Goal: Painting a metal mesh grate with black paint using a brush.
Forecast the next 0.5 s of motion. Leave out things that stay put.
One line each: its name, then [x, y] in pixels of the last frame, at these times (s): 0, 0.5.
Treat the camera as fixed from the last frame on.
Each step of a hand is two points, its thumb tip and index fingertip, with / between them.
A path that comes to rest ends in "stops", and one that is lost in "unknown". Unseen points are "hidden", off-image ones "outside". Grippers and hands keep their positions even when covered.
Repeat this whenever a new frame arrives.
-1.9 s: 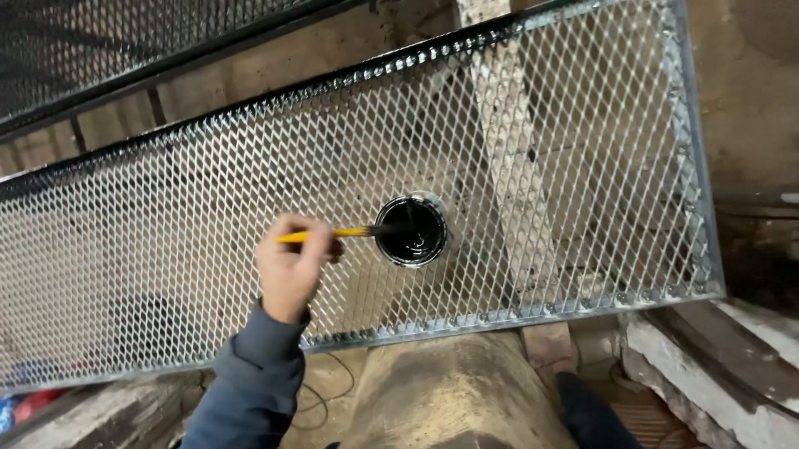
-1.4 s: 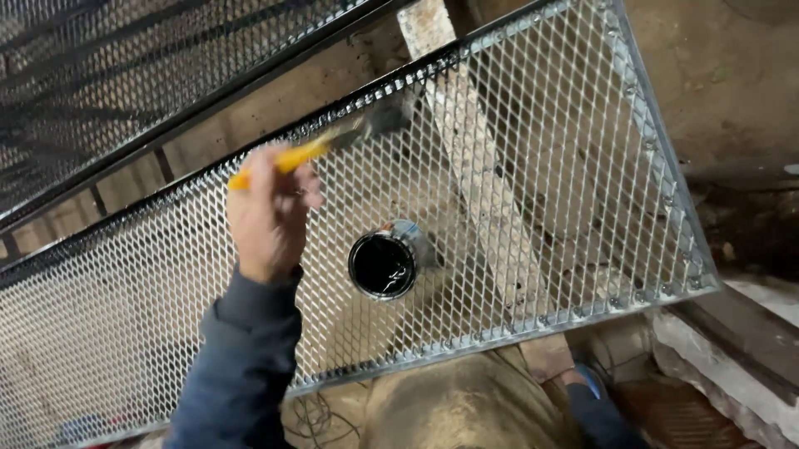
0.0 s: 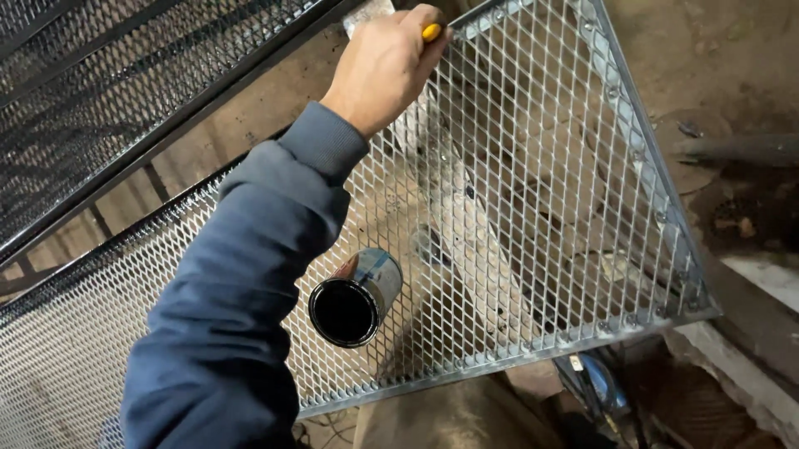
left hand: [441, 42]/[426, 32] [451, 31]/[440, 15]

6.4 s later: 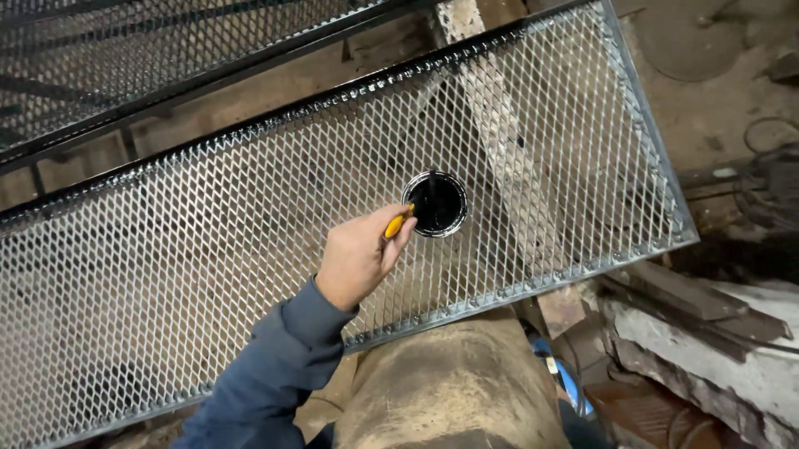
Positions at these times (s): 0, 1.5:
left hand: [412, 226]/[405, 207] [405, 209]/[392, 196]
right hand: [533, 390]/[539, 382] [526, 439]/[535, 434]

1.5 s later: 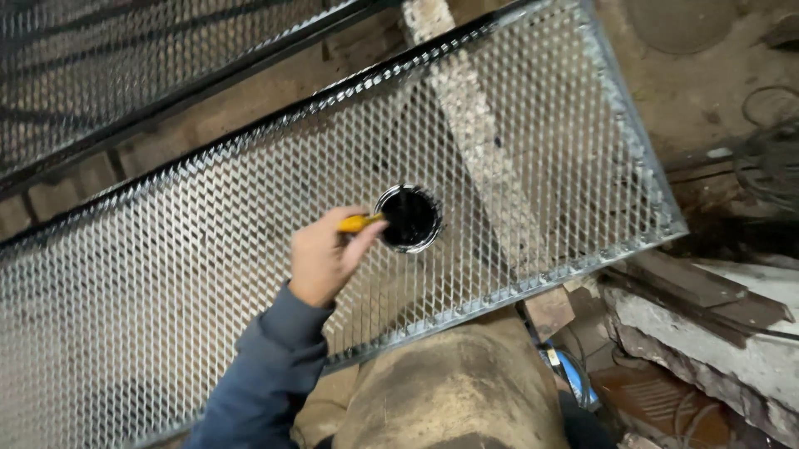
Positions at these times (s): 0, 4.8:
yellow-handled paintbrush: [372, 221] [539, 15]
left hand: [374, 225]/[360, 212] [549, 21]/[545, 12]

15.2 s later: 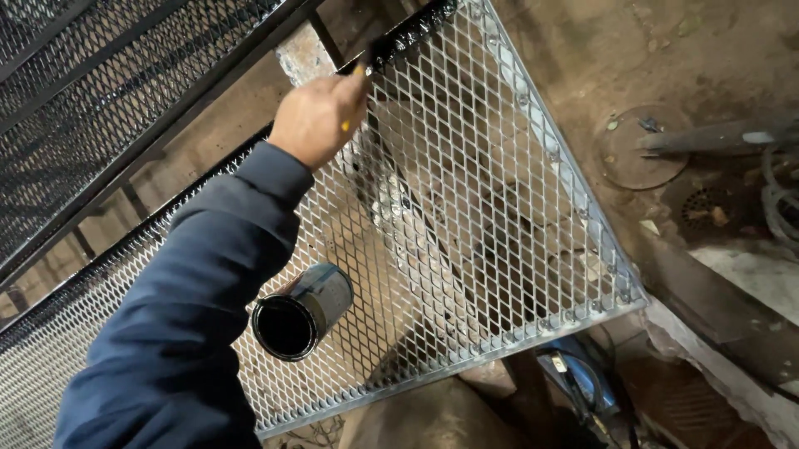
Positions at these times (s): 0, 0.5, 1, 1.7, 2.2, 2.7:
yellow-handled paintbrush: [358, 75] [281, 83] [191, 333] [258, 313] [282, 295] [247, 319]
left hand: [360, 98]/[360, 76] [294, 106]/[285, 85] [189, 341]/[178, 334] [269, 318]/[252, 310] [291, 299]/[279, 296] [248, 323]/[243, 311]

